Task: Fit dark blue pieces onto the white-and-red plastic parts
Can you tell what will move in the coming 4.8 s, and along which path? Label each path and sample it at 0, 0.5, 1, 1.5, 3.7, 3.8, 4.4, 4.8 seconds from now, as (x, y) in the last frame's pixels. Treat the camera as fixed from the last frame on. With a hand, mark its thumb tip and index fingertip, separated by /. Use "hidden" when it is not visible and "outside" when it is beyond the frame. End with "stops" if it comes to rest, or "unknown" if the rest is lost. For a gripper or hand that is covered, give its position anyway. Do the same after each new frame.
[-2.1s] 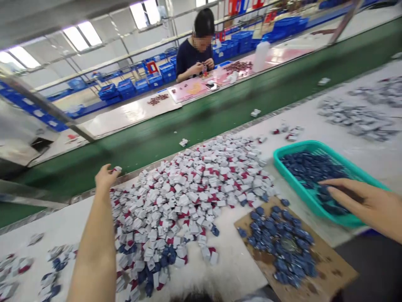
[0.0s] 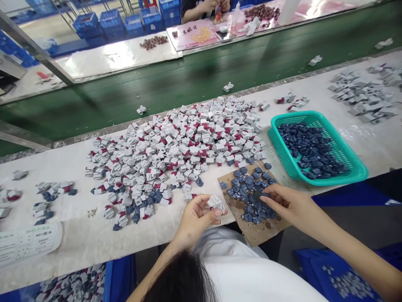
white-and-red plastic part: (141, 110) (141, 110) (141, 110) (141, 110) (69, 106) (96, 127) (228, 210) (224, 206)
dark blue plastic piece: (265, 195) (262, 197) (262, 197) (235, 204) hidden hidden hidden hidden
dark blue plastic piece: hidden hidden hidden hidden (271, 174) (266, 187) (267, 199) (258, 207)
left hand: (227, 210)/(213, 201) (228, 210)/(217, 203) (234, 214)/(218, 204) (234, 218)/(216, 205) (72, 104)/(79, 115) (103, 124)/(99, 122) (237, 220)/(226, 207) (232, 220)/(221, 214)
right hand: (261, 197)/(263, 197) (262, 199)/(265, 202) (264, 199)/(267, 204) (239, 209)/(236, 208) (277, 174)/(270, 170) (272, 189)/(262, 185) (268, 203)/(261, 194) unknown

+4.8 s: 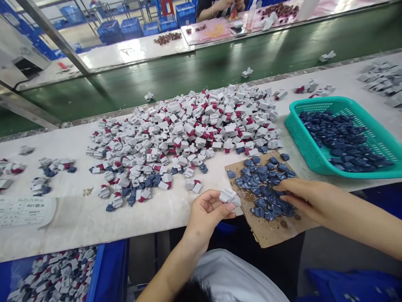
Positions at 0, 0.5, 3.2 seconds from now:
white-and-red plastic part: (229, 198) (237, 203) hidden
white-and-red plastic part: (149, 96) (149, 96) (136, 125)
dark blue plastic piece: (272, 195) (257, 204) hidden
left hand: (239, 204)/(225, 201) (253, 211)/(236, 206) (139, 134)/(133, 132)

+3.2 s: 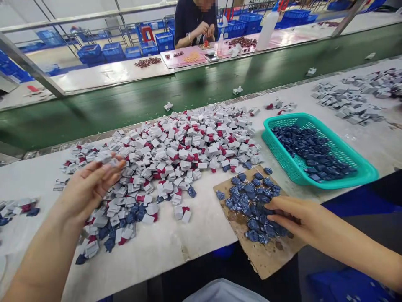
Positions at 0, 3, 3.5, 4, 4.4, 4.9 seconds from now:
white-and-red plastic part: (168, 107) (168, 107) (123, 114) (86, 120) (141, 167) (220, 215)

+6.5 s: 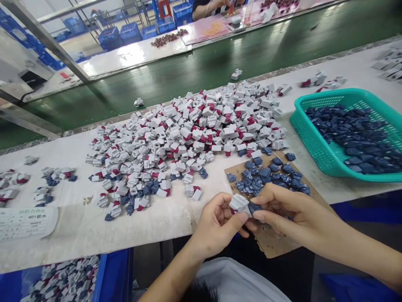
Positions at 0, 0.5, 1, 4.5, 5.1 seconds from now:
white-and-red plastic part: (138, 102) (138, 102) (138, 102) (198, 183) (204, 190)
dark blue plastic piece: hidden hidden hidden (305, 200) (289, 192)
left hand: (255, 214)/(243, 207) (237, 190)/(255, 205) (243, 187)/(252, 190) (195, 175)/(203, 172) (210, 191)/(201, 188)
right hand: (253, 214)/(255, 218) (246, 144)/(221, 176) (234, 149)/(226, 176) (301, 206)/(283, 191) (290, 198)/(271, 186)

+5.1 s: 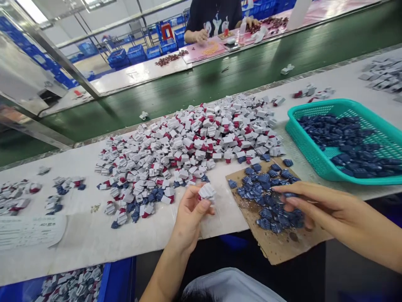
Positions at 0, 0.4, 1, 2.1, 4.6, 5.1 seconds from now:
white-and-red plastic part: (207, 194) (209, 198) (212, 198) (238, 218) hidden hidden
white-and-red plastic part: (144, 116) (144, 116) (144, 116) (144, 116) (144, 134) (223, 204)
dark blue plastic piece: (288, 197) (280, 195) hidden (256, 215) hidden hidden
dark blue plastic piece: hidden hidden hidden hidden (288, 185) (281, 199)
left hand: (212, 196)/(204, 194) (214, 201)/(207, 202) (217, 201)/(210, 200) (254, 227)/(238, 214) (162, 134)/(155, 145) (225, 205)/(222, 207)
right hand: (289, 202)/(271, 191) (284, 196)/(276, 195) (285, 201)/(290, 210) (259, 218)/(254, 219) (288, 188)/(285, 184) (286, 196)/(278, 201)

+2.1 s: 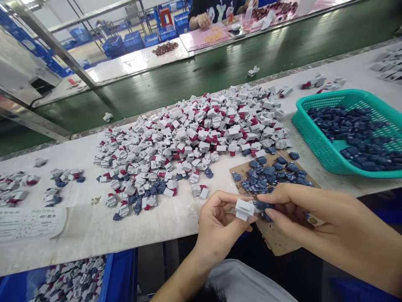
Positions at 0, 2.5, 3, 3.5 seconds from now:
white-and-red plastic part: (107, 117) (144, 125) (231, 195) (239, 207)
dark blue plastic piece: hidden (294, 177) (286, 191) (284, 186)
left hand: (262, 219)/(245, 206) (165, 122)/(157, 135) (232, 197)/(226, 200) (248, 212)/(238, 205)
right hand: (268, 210)/(261, 211) (295, 180)/(291, 177) (292, 189)/(283, 193) (283, 192)/(277, 190)

